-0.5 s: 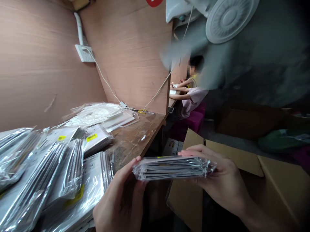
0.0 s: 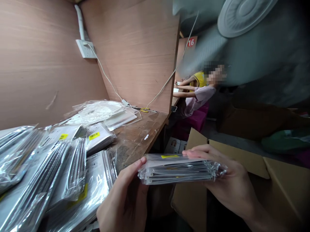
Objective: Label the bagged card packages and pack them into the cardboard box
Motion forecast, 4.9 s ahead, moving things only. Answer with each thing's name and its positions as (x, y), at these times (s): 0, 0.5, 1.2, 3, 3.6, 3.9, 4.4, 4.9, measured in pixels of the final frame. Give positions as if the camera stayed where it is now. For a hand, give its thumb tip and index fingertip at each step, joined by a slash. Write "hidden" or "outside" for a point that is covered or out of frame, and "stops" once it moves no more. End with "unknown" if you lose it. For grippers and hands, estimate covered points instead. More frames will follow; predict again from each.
stack of bagged card packages with yellow label: (180, 169) (171, 158) (152, 117) stops
stack of bagged card packages with yellow label: hidden hidden hidden (219, 191) (261, 212) outside outside outside
left hand: (140, 177)/(142, 163) (138, 179)/(124, 160) (184, 191)/(191, 182) (203, 194)/(200, 190) (237, 202)/(228, 167) (255, 222)/(266, 211) (264, 231)/outside outside
right hand: (189, 172)/(186, 156) (183, 158)/(180, 147) (185, 127)/(176, 121) (215, 171)/(218, 172) outside/(278, 220) outside outside outside

